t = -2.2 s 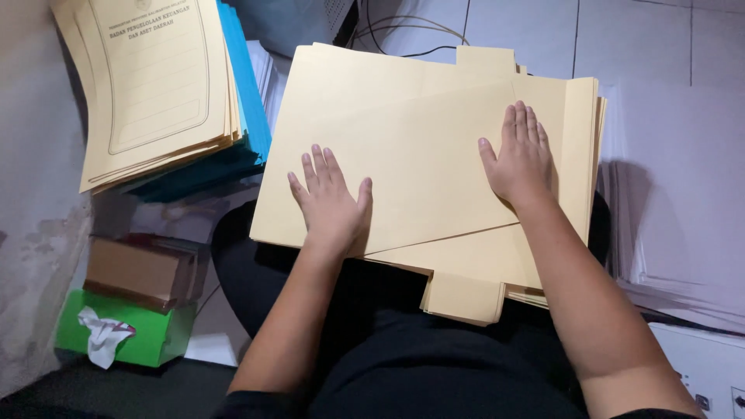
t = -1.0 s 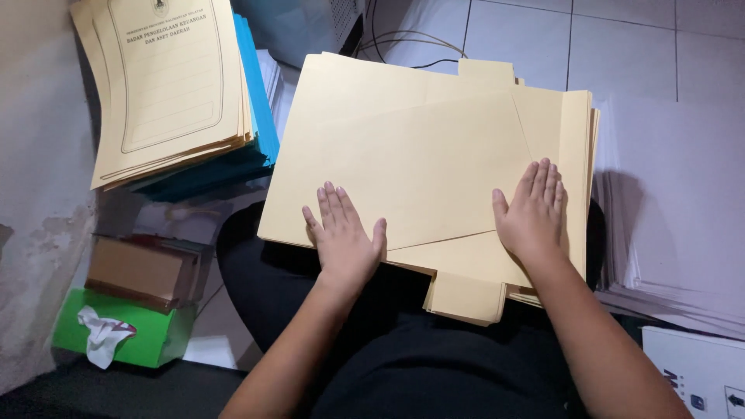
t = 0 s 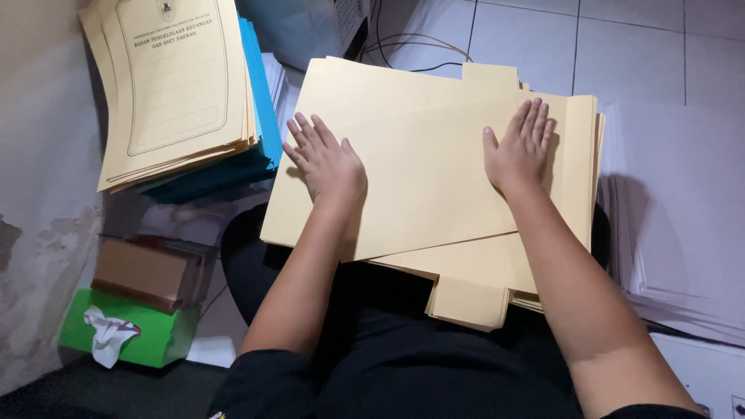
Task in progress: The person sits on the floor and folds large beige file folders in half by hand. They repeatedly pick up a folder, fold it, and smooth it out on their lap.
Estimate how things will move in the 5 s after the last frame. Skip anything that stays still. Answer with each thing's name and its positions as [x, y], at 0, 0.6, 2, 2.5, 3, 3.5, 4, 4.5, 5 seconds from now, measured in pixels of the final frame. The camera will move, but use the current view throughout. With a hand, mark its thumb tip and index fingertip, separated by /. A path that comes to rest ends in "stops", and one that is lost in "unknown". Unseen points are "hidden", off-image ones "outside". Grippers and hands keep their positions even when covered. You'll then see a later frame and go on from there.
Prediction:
beige file folder: [428, 178] [435, 177] [436, 182] [434, 185] [580, 139] [436, 83] [164, 69] [181, 92] [181, 92]
beige file folder: hidden hidden hidden hidden [421, 180] [421, 180] [421, 180] [421, 180] [432, 167]
left hand: [345, 139]/[314, 120] [398, 198]/[386, 167] [394, 245]/[386, 209] [406, 266]/[389, 223] [355, 263]/[373, 247] [361, 259]/[387, 260] [178, 139]/[182, 151] [330, 200]/[334, 202] [439, 293]/[449, 249]
right hand: [487, 130]/[526, 106] [447, 199]/[476, 166] [508, 223]/[538, 198] [549, 202]/[548, 197] [591, 195]/[582, 146] [489, 186]/[478, 179] [421, 174]/[418, 169] [419, 180]/[417, 172] [463, 324]/[462, 265]

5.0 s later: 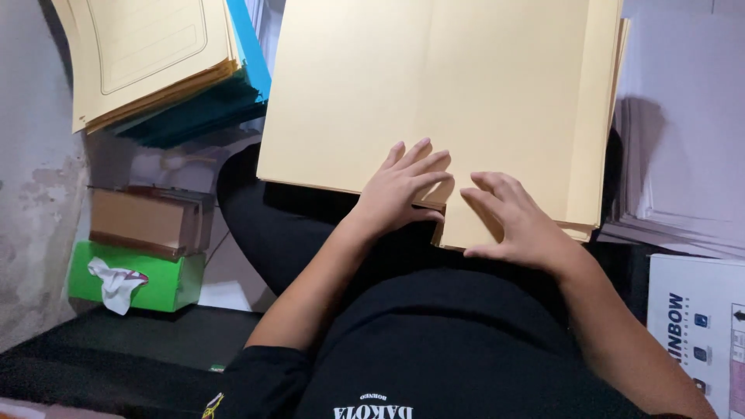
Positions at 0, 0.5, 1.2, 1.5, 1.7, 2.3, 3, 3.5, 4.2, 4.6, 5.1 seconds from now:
beige file folder: [431, 87] [438, 90] [432, 80] [432, 80] [430, 81] [429, 81] [429, 88] [426, 109] [347, 84] [350, 86] [357, 92]
left hand: [440, 223]/[450, 177] [445, 190]/[451, 149] [456, 181]/[464, 153] [466, 193]/[468, 151] [460, 188]/[466, 158] [445, 188]/[471, 159] [467, 174]/[470, 157] [460, 242]/[463, 203] [376, 195]/[390, 177] [422, 192]/[460, 171] [442, 209]/[474, 178]
right hand: [465, 251]/[464, 193] [510, 177]/[505, 178] [486, 158]/[499, 123] [471, 150]/[489, 117] [476, 162]/[495, 120] [486, 197]/[494, 146] [493, 195]/[491, 160] [502, 238]/[494, 208] [471, 202]/[452, 172] [540, 185]/[530, 142] [473, 184]/[469, 148]

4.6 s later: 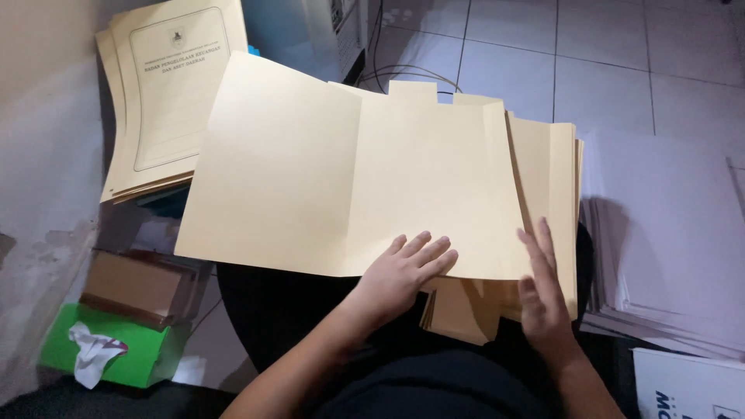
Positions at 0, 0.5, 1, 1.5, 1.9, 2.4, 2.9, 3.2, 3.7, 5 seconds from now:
beige file folder: [357, 180] [362, 183] [360, 183] [360, 180] [361, 180] [425, 217] [467, 185] [435, 192] stops
left hand: [417, 274]/[451, 257] [435, 291]/[464, 263] [446, 292]/[470, 270] [452, 296]/[471, 268] [454, 286]/[470, 260] [494, 333]/[501, 332] [356, 156]/[355, 154] [348, 156]/[329, 135] [425, 178]/[415, 154] [406, 221]/[367, 187]
right hand: [521, 277]/[511, 236] [463, 269]/[459, 236] [466, 215]/[480, 187] [472, 142]/[490, 115] [474, 190]/[490, 157] [538, 245]/[532, 229] [567, 199]/[573, 204] [521, 205]/[535, 185] [435, 208]/[443, 180] [502, 218]/[524, 190]

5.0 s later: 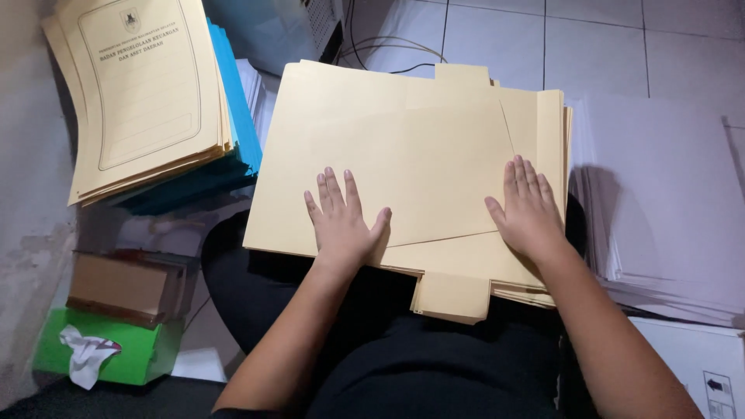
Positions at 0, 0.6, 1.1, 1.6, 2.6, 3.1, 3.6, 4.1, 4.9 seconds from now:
beige file folder: [417, 175] [420, 166] [414, 176] [419, 173] [415, 176] [408, 178] [412, 174] [411, 174] [422, 199]
left hand: [387, 207]/[345, 174] [398, 132]/[398, 107] [344, 172]/[317, 149] [371, 164]/[349, 138] [372, 229]/[360, 196] [344, 151]/[322, 129] [363, 126]/[351, 104] [365, 225]/[354, 193] [375, 278]/[356, 224]
right hand: [486, 198]/[509, 167] [412, 125]/[424, 99] [477, 160]/[498, 134] [445, 152]/[465, 125] [466, 203]/[497, 173] [452, 156]/[487, 131] [410, 126]/[424, 99] [481, 191]/[511, 166] [522, 201]/[522, 205]

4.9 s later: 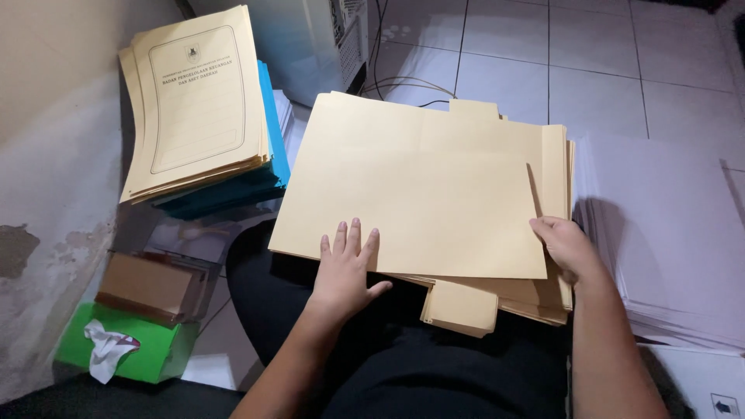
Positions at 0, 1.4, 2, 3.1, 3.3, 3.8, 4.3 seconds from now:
beige file folder: [436, 213] [320, 88] [198, 94] [207, 111] stops
beige file folder: hidden [363, 168] [363, 168] [444, 184] [460, 182] [459, 176] [443, 180]
left hand: [391, 282]/[375, 232] [307, 221]/[319, 207] [198, 152]/[213, 164] [438, 297]/[446, 253] [444, 288]/[445, 256] [445, 274]/[451, 251] [454, 288]/[454, 250]
right hand: [530, 219]/[530, 224] [440, 179]/[410, 170] [426, 200]/[426, 198] [463, 325]/[466, 272] [469, 323]/[470, 282] [457, 259]/[461, 233] [461, 255]/[478, 224]

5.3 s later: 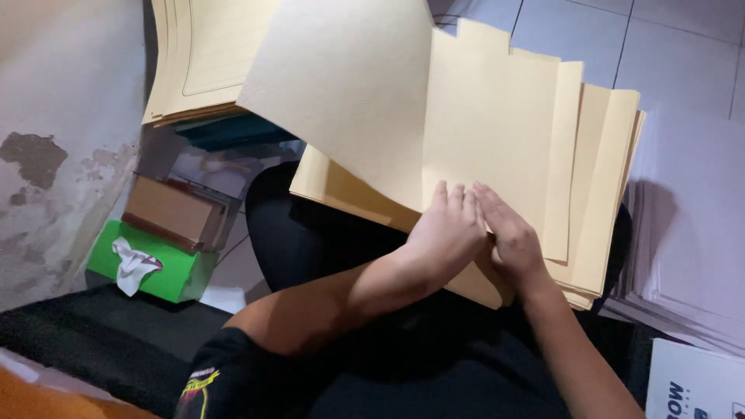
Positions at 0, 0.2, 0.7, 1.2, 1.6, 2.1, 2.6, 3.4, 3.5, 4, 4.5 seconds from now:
beige file folder: [428, 128] [409, 125] [400, 121] [407, 122] [391, 113] [378, 117] [373, 116] [376, 106] [375, 105] [382, 108] [546, 226]
left hand: [469, 224]/[480, 201] [427, 220]/[439, 191] [443, 227]/[460, 197] [454, 242]/[481, 214] [460, 248]/[493, 220] [440, 243]/[473, 209] [441, 253]/[478, 237] [447, 248]/[476, 227] [447, 247]/[477, 226] [446, 248]/[479, 226] [421, 259]/[468, 264]
right hand: [486, 229]/[474, 192] [458, 234]/[449, 196] [461, 242]/[459, 209] [541, 234]/[562, 203] [502, 242]/[540, 199] [514, 220]/[560, 190] [481, 203]/[500, 172] [490, 169]/[513, 142] [501, 141]/[524, 115] [498, 183]/[511, 156] [641, 190]/[640, 177]

